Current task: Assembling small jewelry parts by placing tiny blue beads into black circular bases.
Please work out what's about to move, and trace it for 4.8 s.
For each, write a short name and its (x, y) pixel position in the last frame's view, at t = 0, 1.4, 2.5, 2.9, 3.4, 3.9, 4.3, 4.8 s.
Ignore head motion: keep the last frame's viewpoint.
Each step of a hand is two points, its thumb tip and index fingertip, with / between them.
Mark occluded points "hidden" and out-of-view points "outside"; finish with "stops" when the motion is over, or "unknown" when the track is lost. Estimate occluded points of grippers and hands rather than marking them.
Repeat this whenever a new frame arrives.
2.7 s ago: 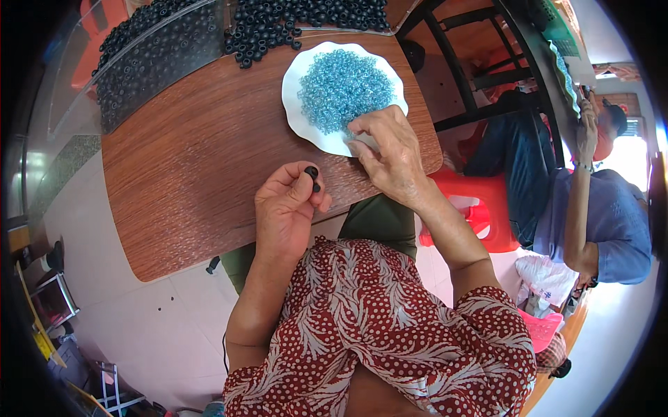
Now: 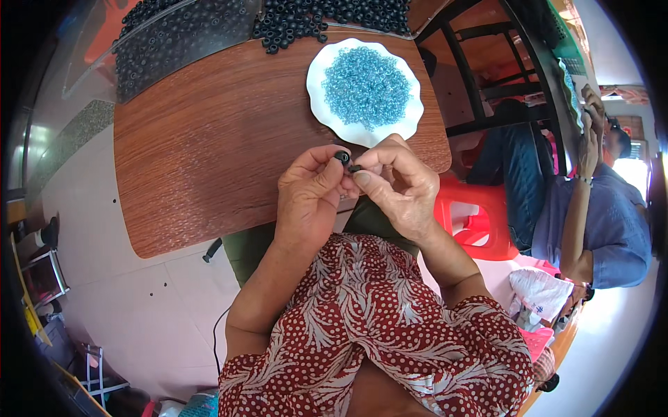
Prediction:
black circular base: (341, 157) (354, 172) (351, 172) (349, 173) (350, 172) (354, 175) (264, 85) hidden
left hand: (332, 159)/(339, 150) (350, 174)/(354, 166) (344, 170)/(351, 166) (343, 172)/(351, 167) (347, 172)/(352, 167) (353, 175)/(354, 171) (261, 89)/(259, 74) outside
right hand: (358, 177)/(360, 165) (370, 172)/(370, 167) (362, 174)/(363, 169) (362, 170)/(361, 169) (354, 172)/(365, 171) (355, 173)/(370, 173) (372, 94)/(374, 91) (322, 41)/(330, 36)

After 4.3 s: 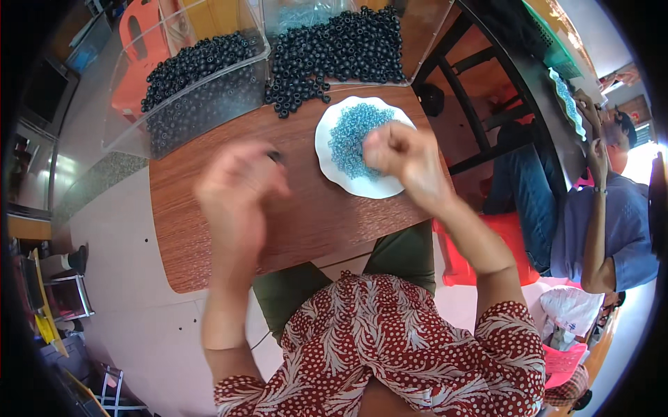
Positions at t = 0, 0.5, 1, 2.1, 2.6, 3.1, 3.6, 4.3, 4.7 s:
black circular base: hidden hidden (306, 130) (318, 184) (321, 184) (320, 185) (316, 184) (305, 190) (314, 198)
left hand: (272, 160)/(270, 147) (200, 78)/(175, 55) (290, 146)/(289, 136) (316, 186)/(315, 176) (318, 187)/(319, 177) (317, 187)/(319, 178) (316, 188)/(317, 179) (307, 192)/(307, 187) (306, 198)/(315, 193)
right hand: (369, 151)/(370, 148) (327, 99)/(334, 94) (313, 133)/(305, 119) (329, 191)/(327, 176) (334, 184)/(333, 175) (333, 187)/(331, 175) (332, 188)/(333, 178) (326, 198)/(327, 186) (336, 213)/(333, 204)

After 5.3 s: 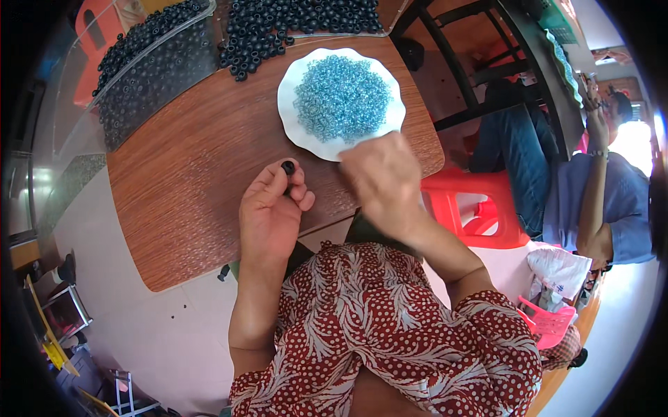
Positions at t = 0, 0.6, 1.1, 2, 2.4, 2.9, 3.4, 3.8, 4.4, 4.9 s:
black circular base: (288, 167) (291, 168) (294, 168) (308, 172) (316, 175) (302, 161) (302, 157) (305, 162) (309, 172) (313, 171)
small black cap: hidden hidden hidden hidden hidden (302, 187) (304, 187) (314, 184) (331, 178) (346, 173)
right hand: (353, 172)/(345, 159) (364, 149)/(359, 141) (353, 149)/(355, 143) (338, 171)/(339, 162) (329, 174)/(329, 166) (336, 169)/(339, 163) (323, 189)/(312, 175) (318, 203)/(302, 187) (343, 195)/(318, 168) (348, 179)/(334, 165)

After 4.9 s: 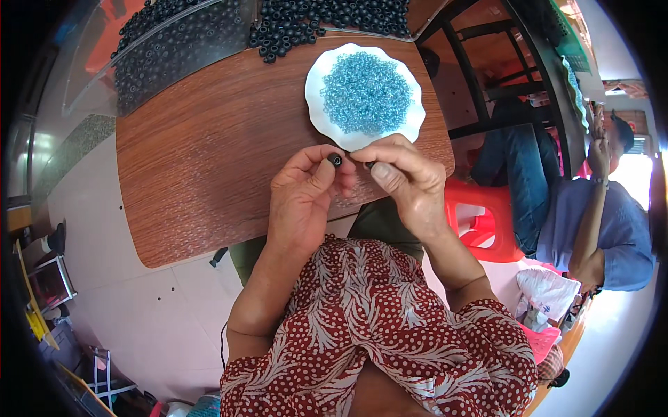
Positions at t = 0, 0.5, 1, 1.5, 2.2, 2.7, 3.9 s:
black circular base: (334, 160) (333, 163) (332, 166) (338, 169) (344, 173) (349, 175) (350, 180)
small black cap: (369, 165) (362, 161) (359, 169) (354, 166) (354, 172) hidden hidden
left hand: (327, 161)/(337, 152) (327, 164)/(335, 156) (324, 166)/(334, 159) (330, 169)/(339, 162) (336, 172)/(344, 165) (343, 175)/(350, 167) (343, 177)/(350, 170)
right hand: (371, 171)/(359, 155) (371, 159)/(356, 149) (366, 166)/(356, 156) (361, 164)/(356, 157) (359, 174)/(360, 168) (360, 176)/(362, 169) (361, 184)/(349, 170)

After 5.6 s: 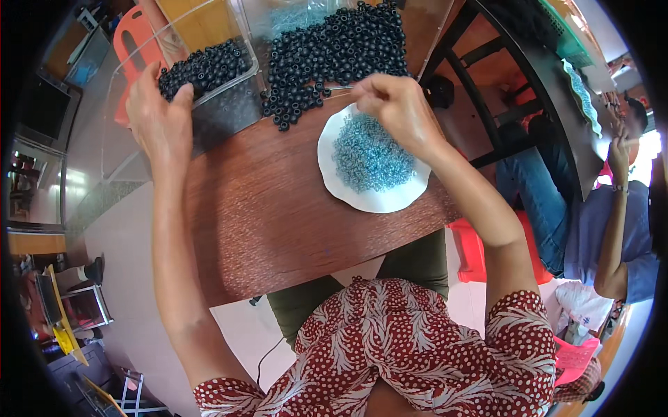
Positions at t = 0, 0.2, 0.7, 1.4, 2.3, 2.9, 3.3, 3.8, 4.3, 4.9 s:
black circular base: hidden hidden hidden (329, 178) (349, 245) (346, 235) (341, 231) stops
left hand: (178, 83)/(160, 64) (261, 141)/(245, 115) (300, 179)/(294, 161) (322, 181)/(321, 166) (342, 240)/(352, 232) (342, 234)/(350, 229) (337, 232)/(344, 225) stops
right hand: (364, 103)/(359, 93) (342, 91)/(339, 87) (331, 94)/(336, 88) (336, 177)/(334, 177) (359, 247)/(348, 233) (378, 228)/(373, 217) (390, 180)/(386, 166) (387, 175)/(387, 170) (391, 172)/(391, 166) (380, 173)/(370, 162)

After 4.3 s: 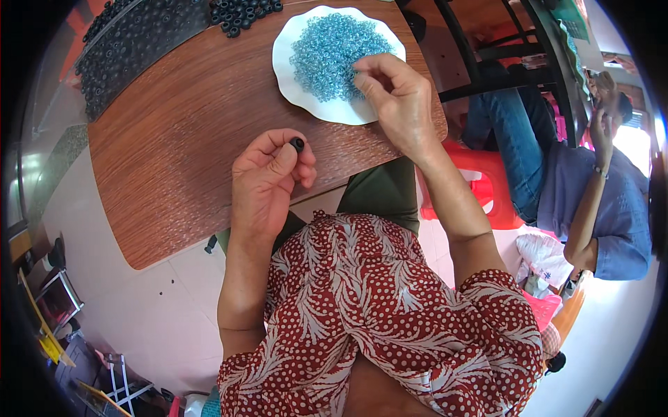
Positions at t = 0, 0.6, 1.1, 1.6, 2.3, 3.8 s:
black circular base: (296, 144) (296, 145) (299, 143) (307, 115) (320, 126) (271, 119)
left hand: (290, 146)/(298, 137) (289, 145)/(298, 139) (291, 142)/(300, 137) (300, 116)/(310, 108) (316, 130)/(321, 117) (260, 121)/(273, 114)
right hand: (360, 79)/(359, 73) (345, 82)/(334, 67) (353, 89)/(350, 74) (336, 120)/(328, 107) (336, 128)/(335, 120) (248, 29)/(231, 25)

